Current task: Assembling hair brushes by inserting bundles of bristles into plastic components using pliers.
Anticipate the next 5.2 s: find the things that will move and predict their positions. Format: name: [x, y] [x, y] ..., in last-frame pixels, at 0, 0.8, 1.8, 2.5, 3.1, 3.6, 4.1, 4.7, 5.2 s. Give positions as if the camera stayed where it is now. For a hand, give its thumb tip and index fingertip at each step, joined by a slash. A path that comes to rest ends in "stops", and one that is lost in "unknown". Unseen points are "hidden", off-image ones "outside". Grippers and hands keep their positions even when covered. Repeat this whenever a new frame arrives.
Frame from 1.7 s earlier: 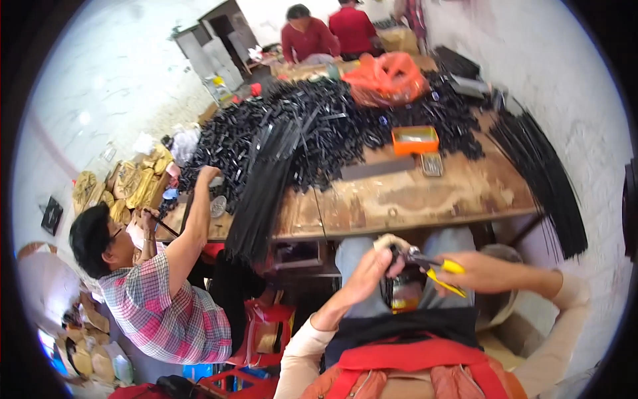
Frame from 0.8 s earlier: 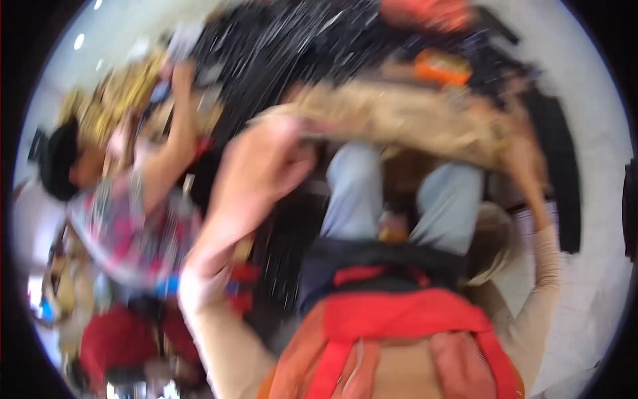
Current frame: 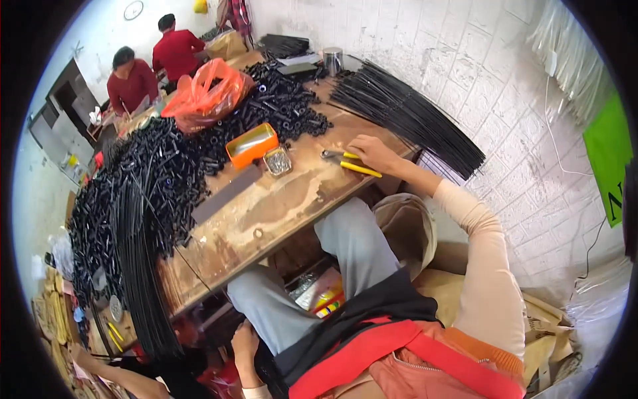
bundle of thin black rods: hidden hidden [375, 60] [183, 242] [189, 261] [201, 209] [228, 216] [230, 217] [236, 231]
left hand: [253, 329]/[249, 323] [307, 305]/[305, 290] [310, 314]/[308, 302] [198, 270]/[223, 262] [208, 259]/[225, 260] [220, 238]/[238, 237] [246, 248]/[269, 235] [231, 225]/[249, 213] [229, 238]/[257, 221]
right hand: [351, 155]/[350, 151] [394, 124]/[395, 119] [369, 53]/[379, 60] [180, 173]/[203, 211] [198, 154]/[201, 155] [192, 83]/[196, 99] [176, 127]/[171, 145] [187, 159]/[174, 166] [201, 177]/[186, 189]

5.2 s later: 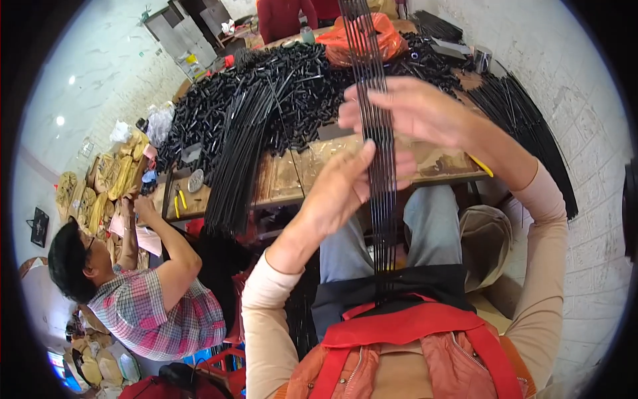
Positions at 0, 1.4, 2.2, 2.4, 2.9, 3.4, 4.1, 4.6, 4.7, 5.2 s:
bundle of thin black rods: [379, 145] [361, 154] [365, 160] [366, 162] [365, 160] [365, 158] [363, 157] [360, 132] [363, 131] [364, 141]
left hand: [372, 147]/[396, 149] [355, 158]/[354, 144] [370, 171]/[373, 156] [364, 173]/[368, 158] [362, 174]/[364, 155] [364, 171]/[367, 156] [366, 170]/[369, 156] [368, 165]/[363, 138] [368, 166]/[368, 142] [364, 148]/[355, 124]
right hand: [374, 89]/[350, 95] [362, 189]/[352, 182] [361, 142]/[370, 140] [363, 138]/[371, 138] [368, 131]/[370, 132] [370, 133]/[375, 133] [374, 134]/[380, 133] [380, 127]/[383, 128] [392, 96]/[393, 96] [390, 90]/[388, 88]

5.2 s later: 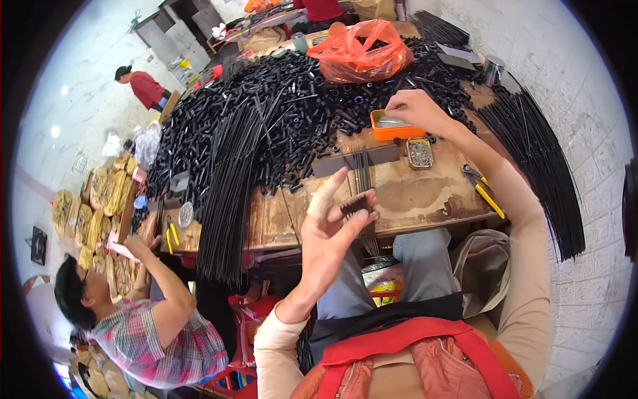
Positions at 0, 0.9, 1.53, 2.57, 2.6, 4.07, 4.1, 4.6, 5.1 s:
bundle of thin black rods: [363, 204] [359, 227] [362, 228] [359, 229] [359, 228] [365, 208] stops
thin silver wire: [393, 116] [368, 200] [365, 204] [365, 206] [364, 205] [369, 259] [371, 260] [364, 262] [370, 258]
left hand: [363, 215]/[353, 181] [359, 208]/[362, 192] [362, 213]/[365, 198] [357, 217]/[357, 199] [358, 217]/[359, 199] [378, 235]/[381, 202] [380, 235]/[382, 202] [358, 227]/[383, 202] [361, 229]/[383, 201]
right hand: [393, 118]/[390, 115] [402, 212]/[374, 197] [392, 219]/[370, 203] [412, 216]/[381, 204] [408, 217]/[377, 205] [381, 152]/[367, 145] [383, 152]/[368, 144] [385, 152]/[371, 145] [377, 150]/[366, 144]

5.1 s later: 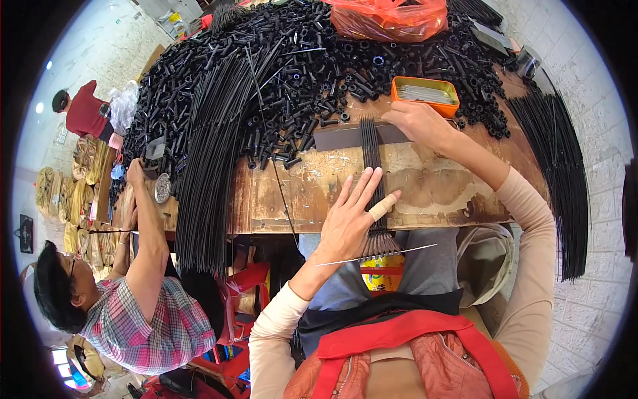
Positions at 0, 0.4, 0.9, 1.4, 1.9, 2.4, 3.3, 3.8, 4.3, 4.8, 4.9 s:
bundle of thin black rods: [375, 195] [375, 195] [376, 194] [377, 233] [377, 236] [379, 236] [379, 236] [379, 236] [377, 210] [480, 243] [475, 238]
thin silver wire: [377, 256] [380, 254] [383, 252] [376, 340] [371, 345] [367, 349] [374, 350] [379, 341] [386, 240] hidden hidden
thin silver wire: hidden hidden hidden [418, 92] [364, 127] [372, 127] [362, 128] [363, 128] [370, 132] hidden hidden
left hand: [368, 219]/[399, 191] [368, 221]/[399, 191] [373, 224]/[399, 192] [365, 230]/[397, 203] [364, 230]/[398, 203] [363, 231]/[398, 202] [364, 230]/[400, 204] [363, 230]/[401, 202] [377, 167]/[384, 149] [458, 273]/[462, 275] [459, 262]/[456, 270]
right hand: [395, 124]/[383, 116] [395, 117]/[392, 114] [421, 95]/[417, 89] [430, 97]/[427, 92] [402, 119]/[393, 114] [407, 128]/[388, 119] [390, 124]/[385, 121] [391, 122]/[383, 114] [384, 267]/[366, 249] [572, 67]/[487, 51] unknown

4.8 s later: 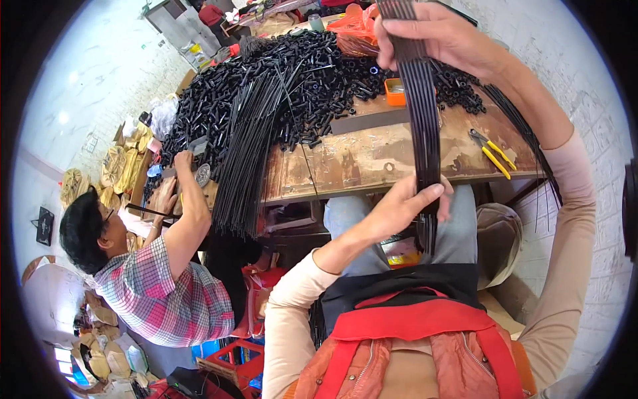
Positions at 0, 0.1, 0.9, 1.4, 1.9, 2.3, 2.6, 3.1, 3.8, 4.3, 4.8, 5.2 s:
bundle of thin black rods: [425, 125] [420, 122] [412, 178] [391, 197] [389, 195] [391, 190] [392, 193] [388, 195] [410, 301] [407, 302] [413, 303] [413, 302]
thin silver wire: hidden hidden hidden [385, 176] [376, 197] [378, 193] [377, 192] [379, 203] [381, 219] [376, 221] [381, 219] [383, 219]
thin silver wire: hidden hidden hidden hidden [374, 194] [376, 191] [375, 190] [376, 199] [379, 214] [374, 216] [380, 213] [381, 213]
long black plastic sleeve: hidden hidden hidden hidden hidden [325, 81] [348, 103] [346, 139] [321, 211] [328, 221] [335, 226] [337, 226]
short black plastic cap: hidden hidden hidden hidden hidden hidden hidden hidden [335, 191] [332, 199] [355, 209] [359, 210]
left hand: [437, 180]/[445, 190] [435, 172]/[438, 186] [413, 220]/[417, 209] [369, 244]/[375, 238] [355, 90]/[357, 88] [325, 86]/[324, 84] [353, 110]/[349, 103] [368, 134]/[369, 134] [341, 196]/[345, 193] [333, 202]/[337, 195] [351, 213]/[356, 209] [355, 215]/[360, 209]
right hand: [392, 17]/[377, 30] outside/[402, 0] [413, 150]/[405, 177] [389, 206]/[382, 203] [380, 203]/[382, 203] [381, 199]/[382, 198] [382, 199]/[383, 198] [390, 194]/[378, 198] [389, 249]/[386, 249] stops

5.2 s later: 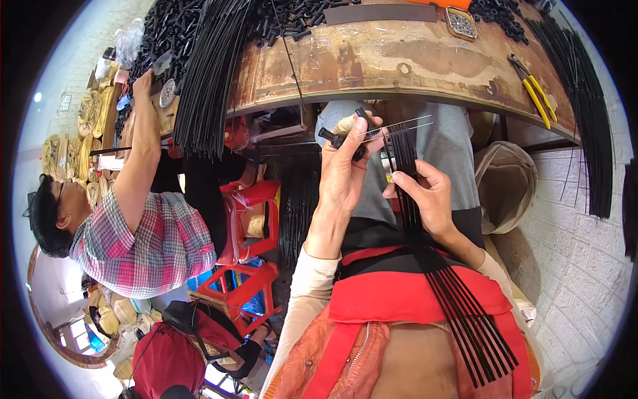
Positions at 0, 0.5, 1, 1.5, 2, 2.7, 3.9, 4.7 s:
long black plastic sleeve: [332, 137] [335, 138] [337, 139] [336, 139] [334, 143] [345, 141] [383, 95] [364, 92]
short black plastic cap: [364, 117] [368, 117] [372, 117] [372, 117] [370, 115] [375, 115] [392, 124] [379, 119]
left hand: [359, 123]/[366, 116] [362, 124]/[364, 108] [366, 123]/[363, 104] [363, 123]/[366, 110] [372, 132]/[368, 113] [373, 131]/[383, 118] [392, 107]/[410, 105] [376, 109]/[375, 89]
right hand: [397, 175]/[391, 171] [399, 174]/[393, 171] [398, 172]/[392, 167] [394, 170]/[390, 167] [393, 158]/[390, 155] [396, 158]/[389, 156] [400, 167]/[386, 150] [395, 161]/[383, 144]

